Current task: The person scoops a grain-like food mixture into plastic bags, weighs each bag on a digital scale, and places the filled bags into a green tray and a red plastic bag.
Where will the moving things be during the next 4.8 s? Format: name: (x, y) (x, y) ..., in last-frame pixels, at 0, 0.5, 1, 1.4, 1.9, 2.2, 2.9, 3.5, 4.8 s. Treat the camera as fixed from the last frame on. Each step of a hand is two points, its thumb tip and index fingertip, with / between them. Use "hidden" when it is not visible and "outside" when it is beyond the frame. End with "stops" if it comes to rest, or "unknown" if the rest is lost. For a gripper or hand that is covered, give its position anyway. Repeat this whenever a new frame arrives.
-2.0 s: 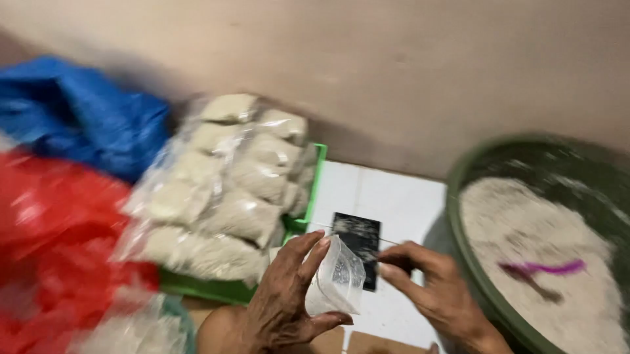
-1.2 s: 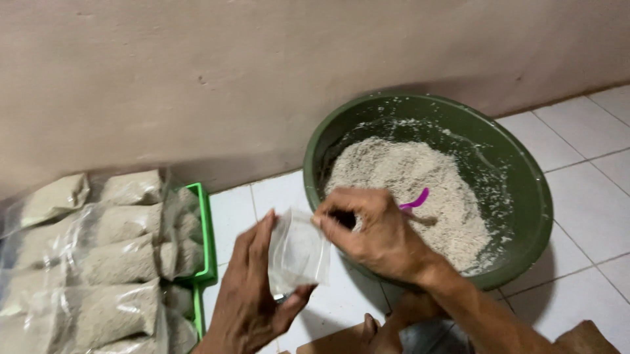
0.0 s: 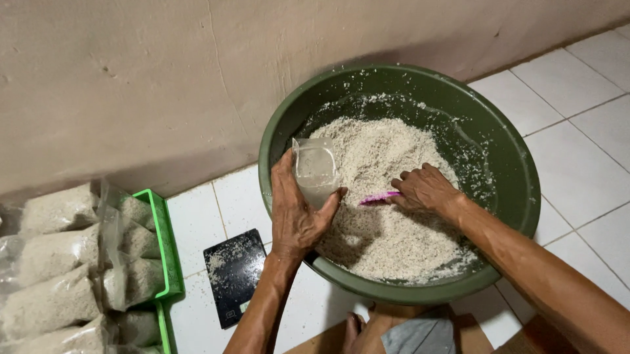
small clear plastic bag: (315, 171) (316, 173) (317, 173) (325, 175) (364, 193) (362, 196) (339, 178) (338, 175) (348, 194)
purple plastic scoop: (382, 198) (426, 206) (424, 242) (429, 233) (436, 160) (385, 165) (383, 135) (403, 232) (370, 160)
left hand: (342, 191)/(291, 150) (340, 192)/(291, 152) (339, 192)/(293, 154) (346, 197)/(298, 152) (369, 222)/(343, 160) (366, 223)/(342, 163) (354, 208)/(317, 160) (354, 205)/(315, 160) (361, 214)/(327, 163)
right hand: (395, 200)/(404, 193) (446, 193)/(460, 194) (430, 239)/(432, 228) (432, 231)/(445, 232) (456, 151)/(462, 159) (404, 157)/(422, 168) (418, 136)/(431, 135) (424, 227)/(423, 223) (394, 154)/(393, 153)

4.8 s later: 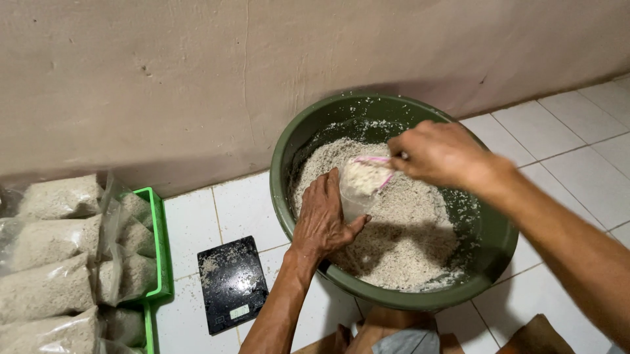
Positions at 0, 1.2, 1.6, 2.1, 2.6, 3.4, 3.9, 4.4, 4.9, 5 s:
small clear plastic bag: (353, 200) (350, 186) (351, 187) (355, 191) (346, 194) (353, 186) (343, 181) (353, 191) (347, 197) (349, 195)
purple plastic scoop: (376, 170) (397, 239) (407, 233) (410, 153) (351, 175) (381, 219) (371, 242) (421, 168) (350, 181) (355, 175)
left hand: (364, 219)/(336, 170) (362, 212)/(331, 166) (362, 214)/(332, 168) (364, 218)/(335, 169) (361, 214)/(331, 167) (358, 215)/(332, 169) (355, 205)/(325, 169) (363, 216)/(333, 172) stops
right hand: (398, 166)/(397, 166) (406, 242)/(408, 242) (415, 230)/(415, 231) (433, 148)/(441, 159) (386, 174)/(388, 184) (400, 216)/(406, 216) (381, 242)/(383, 242) (451, 164)/(447, 174) (379, 190)/(383, 192) (388, 176)/(393, 183)

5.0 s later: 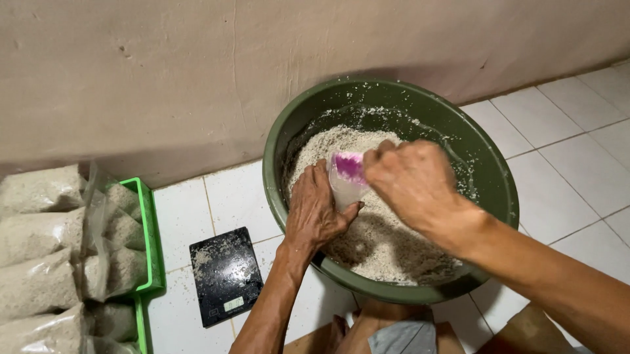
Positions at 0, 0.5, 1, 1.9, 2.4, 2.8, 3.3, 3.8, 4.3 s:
purple plastic scoop: (351, 165) (409, 183) (402, 240) (390, 148) (356, 168) (375, 151) (393, 188) (376, 229) (417, 159)
right hand: (387, 166)/(391, 174) (447, 185)/(450, 188) (414, 239)/(419, 239) (411, 141)/(415, 143) (388, 150)/(394, 169) (415, 146)/(423, 152) (414, 198)/(415, 197) (388, 229)/(391, 227) (449, 154)/(448, 162)

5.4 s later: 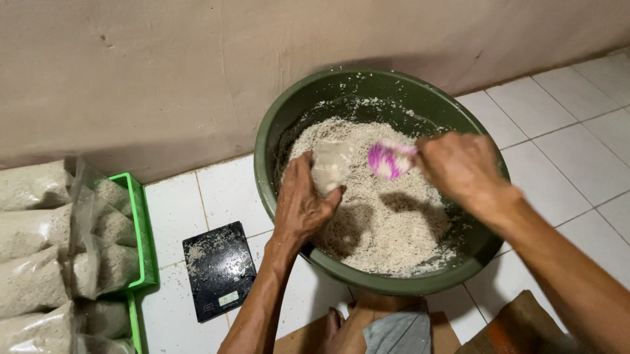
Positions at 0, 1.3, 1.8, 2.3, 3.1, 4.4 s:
small clear plastic bag: (331, 167) (340, 172) (336, 175) (338, 170) (340, 171) (363, 193)
purple plastic scoop: (394, 159) (406, 143) (342, 161) (398, 151) (353, 201) (411, 190)
left hand: (341, 194)/(314, 156) (347, 196)/(316, 155) (346, 198)/(316, 156) (346, 200)/(317, 158) (349, 199)/(317, 156) (322, 165)/(312, 155)
right hand: (426, 161)/(435, 172) (437, 138)/(442, 146) (375, 151)/(382, 163) (436, 152)/(441, 148) (378, 200)/(378, 202) (383, 176)/(387, 186)

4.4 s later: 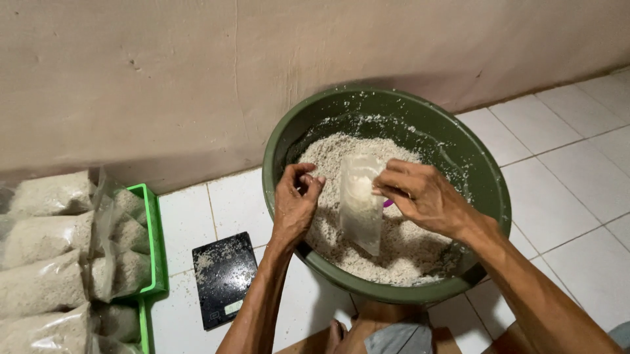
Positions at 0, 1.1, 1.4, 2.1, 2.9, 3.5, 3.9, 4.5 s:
small clear plastic bag: (361, 205) (377, 226) (377, 225) (384, 188) (383, 184) (381, 197) (380, 200) (377, 187)
left hand: (323, 178)/(314, 169) (348, 207)/(339, 173) (346, 200)/(340, 176) (404, 241)/(371, 181) (406, 232)/(372, 187) (335, 175)/(322, 164) (361, 199)/(341, 174) (389, 238)/(358, 217)
right hand: (380, 188)/(383, 197) (398, 210)/(387, 214) (397, 212)/(394, 215) (406, 165)/(414, 168) (400, 169)/(400, 175) (405, 175)/(401, 183) (408, 183)/(402, 188) (427, 160)/(416, 164)

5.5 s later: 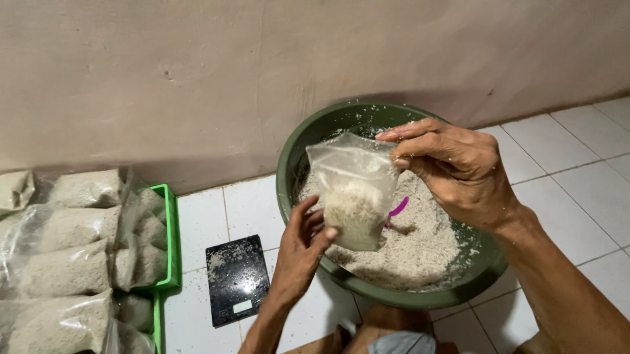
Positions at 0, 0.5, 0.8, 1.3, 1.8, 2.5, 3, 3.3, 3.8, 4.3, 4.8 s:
small clear plastic bag: (353, 194) (288, 214) (241, 249) (210, 277) (224, 279) (222, 257) (223, 257) (225, 257) stops
left hand: (334, 229)/(317, 196) (263, 247)/(292, 247) (222, 280)/(236, 273) (194, 298)/(203, 290) (200, 280)/(206, 272) (194, 259)/(201, 253) (204, 268)/(195, 257) (200, 276)/(192, 267) (195, 303)/(197, 300) (199, 331)/(209, 327) (201, 336)/(209, 329)
right hand: (397, 160)/(390, 156) (323, 203)/(307, 200) (262, 241)/(249, 237) (233, 257)/(219, 258) (241, 261)/(237, 268) (246, 243)/(239, 248) (247, 256)/(235, 232) (253, 258)/(244, 236) (273, 276)/(267, 258) (289, 310)/(283, 300) (291, 315)/(288, 306)

